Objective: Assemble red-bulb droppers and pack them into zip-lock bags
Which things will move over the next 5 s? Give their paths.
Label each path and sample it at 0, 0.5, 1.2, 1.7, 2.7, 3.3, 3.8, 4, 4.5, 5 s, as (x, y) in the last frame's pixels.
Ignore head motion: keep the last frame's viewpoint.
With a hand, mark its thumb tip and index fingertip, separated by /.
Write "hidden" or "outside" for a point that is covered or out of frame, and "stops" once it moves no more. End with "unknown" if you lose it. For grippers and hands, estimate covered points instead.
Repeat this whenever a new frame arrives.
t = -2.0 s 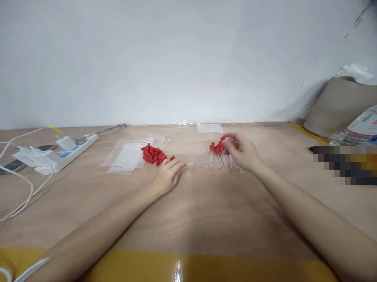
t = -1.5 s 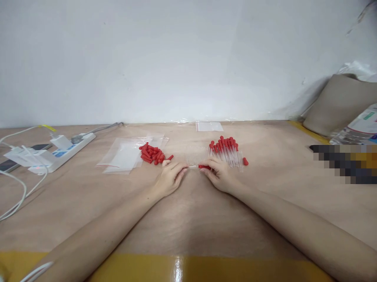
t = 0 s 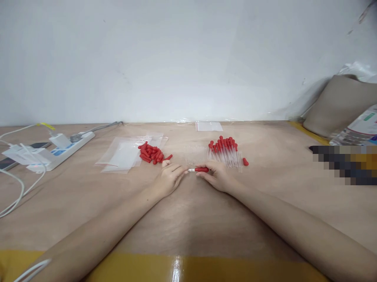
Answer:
red rubber bulb: (201, 169) (201, 170) (198, 176) (208, 164) hidden hidden hidden hidden hidden hidden
red rubber bulb: (246, 162) (246, 162) (246, 162) (246, 162) (246, 162) (247, 163) (248, 136) (229, 140) (207, 165) (203, 169)
clear glass dropper tube: hidden hidden hidden hidden hidden hidden hidden (188, 156) (192, 167) (193, 170)
left hand: (187, 172)/(189, 169) (188, 173)/(189, 174) (189, 175)/(189, 181) (183, 166)/(185, 158) (182, 167)/(181, 164) (189, 155)/(185, 158) (193, 157)/(191, 158) (187, 151)/(184, 155) (186, 170)/(188, 169) (188, 172)/(191, 171)
right hand: (197, 173)/(196, 169) (198, 173)/(195, 173) (197, 178)/(192, 176) (203, 165)/(199, 160) (237, 143)/(245, 145) (243, 161)/(247, 164) (245, 131)/(245, 133) (222, 142)/(223, 138) (206, 168)/(202, 166) (203, 171)/(196, 169)

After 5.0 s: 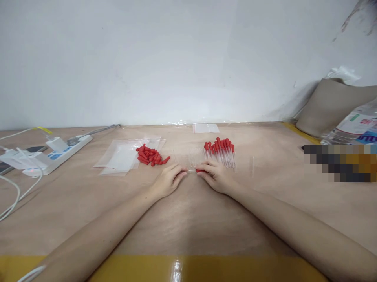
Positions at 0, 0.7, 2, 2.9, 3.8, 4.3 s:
red rubber bulb: (200, 170) (202, 178) (206, 161) hidden hidden hidden
red rubber bulb: (166, 160) (166, 160) (166, 160) hidden (169, 158) (182, 167)
clear glass dropper tube: (253, 165) (253, 165) (253, 165) (253, 165) (199, 165) (191, 167)
left hand: (186, 173)/(189, 172) (189, 180)/(194, 176) (184, 170)/(189, 166) (179, 166)/(179, 167) (170, 157)/(167, 158) (182, 169)/(183, 166)
right hand: (200, 172)/(194, 170) (200, 179)/(196, 178) (204, 160)/(204, 154) (268, 154)/(281, 156) (207, 167)/(200, 165) (200, 171)/(192, 167)

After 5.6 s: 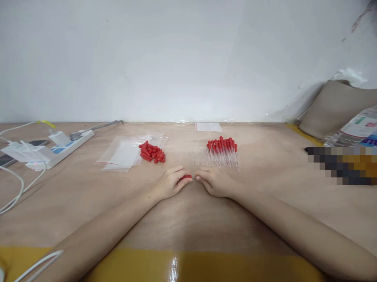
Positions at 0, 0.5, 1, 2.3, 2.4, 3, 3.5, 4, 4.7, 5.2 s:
red rubber bulb: (187, 177) (185, 171) (185, 174) (229, 145) (228, 147) (236, 149) stops
clear glass dropper tube: (195, 178) (194, 171) (196, 174) hidden hidden (239, 160) stops
left hand: (190, 179)/(191, 178) (190, 175)/(191, 170) (191, 177)/(191, 174) (184, 170)/(186, 164) (184, 170)/(186, 164) (183, 169)/(184, 164) (158, 152)/(159, 149) (167, 155)/(162, 156) (158, 151)/(158, 152) (156, 150)/(154, 156)
right hand: (198, 178)/(195, 179) (196, 174)/(193, 177) (200, 174)/(199, 177) (228, 150)/(225, 146) (225, 150)/(222, 147) (246, 159)/(248, 161) (235, 159)/(238, 157) (233, 158)/(237, 159) (236, 150)/(233, 152) (218, 155)/(213, 151)

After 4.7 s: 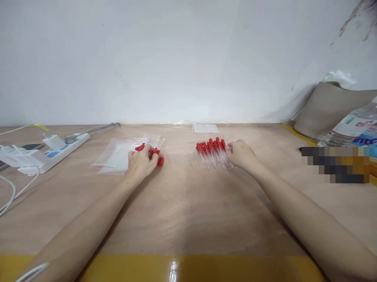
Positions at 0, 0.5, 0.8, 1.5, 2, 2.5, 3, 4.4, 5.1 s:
red rubber bulb: hidden hidden hidden (151, 154) (182, 169) (182, 169) (185, 175) (185, 177) (186, 179)
clear glass dropper tube: hidden hidden hidden (197, 163) (194, 166) (191, 169) (194, 174) (196, 177) (195, 178)
left hand: (155, 154)/(154, 154) (153, 152)/(151, 158) (153, 151)/(153, 155) (158, 154)/(158, 153) (188, 172)/(182, 169) (187, 171)/(189, 168) (189, 177)/(191, 176) (191, 180)/(190, 177) (192, 181)/(192, 179)
right hand: (232, 151)/(229, 153) (215, 156)/(210, 152) (202, 168)/(195, 163) (202, 166)/(196, 161) (199, 168)/(196, 169) (196, 172)/(191, 168) (201, 174)/(193, 172) (199, 177)/(201, 178) (196, 176)/(200, 185)

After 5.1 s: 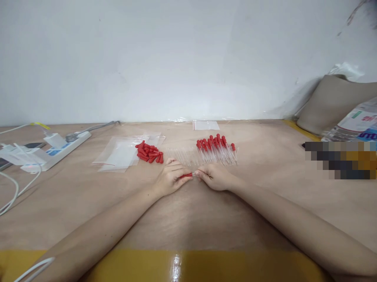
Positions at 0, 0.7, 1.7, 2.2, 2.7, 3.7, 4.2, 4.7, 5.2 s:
red rubber bulb: (186, 175) hidden (241, 147) (239, 146) (243, 145) stops
clear glass dropper tube: (195, 175) (211, 153) hidden hidden (242, 155) stops
red rubber bulb: hidden hidden hidden hidden (161, 153) (183, 163) (185, 170) stops
clear glass dropper tube: hidden hidden hidden hidden hidden (193, 162) (194, 169) stops
left hand: (192, 178)/(192, 175) (186, 169)/(183, 159) (185, 169)/(185, 163) (165, 156)/(158, 158) (164, 154)/(160, 156) (184, 165)/(185, 162) (189, 172)/(190, 169) (191, 175)/(191, 173) (190, 175)/(191, 171)
right hand: (196, 173)/(201, 181) (216, 151)/(216, 158) (236, 147)/(240, 151) (232, 150)/(235, 153) (240, 140)/(242, 146) (198, 168)/(193, 165) (199, 168)/(194, 166) (199, 171)/(198, 172) (194, 174)/(195, 174)

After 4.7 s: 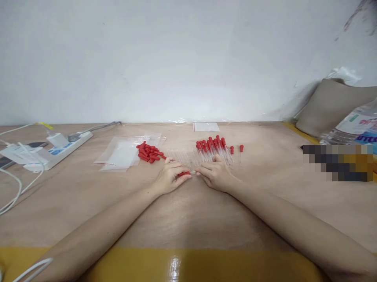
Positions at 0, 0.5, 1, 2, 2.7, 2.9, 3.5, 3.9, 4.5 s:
red rubber bulb: (184, 174) (184, 172) (182, 173) (229, 133) (237, 148) (237, 149) (236, 149) hidden hidden
clear glass dropper tube: (194, 173) (193, 172) (194, 173) (235, 141) hidden hidden hidden hidden hidden
red rubber bulb: hidden hidden hidden hidden hidden hidden hidden (166, 158) (173, 154)
left hand: (191, 175)/(191, 174) (190, 175)/(191, 172) (189, 177)/(189, 174) (181, 170)/(179, 152) (181, 170)/(181, 156) (181, 170)/(181, 156) (178, 163)/(175, 156) (165, 159)/(167, 157) (174, 156)/(173, 152)
right hand: (199, 172)/(198, 173) (194, 175)/(195, 175) (200, 173)/(202, 176) (233, 143)/(234, 142) (234, 156)/(237, 156) (235, 156)/(235, 155) (230, 158)/(235, 160) (227, 155)/(231, 160) (232, 145)/(233, 152)

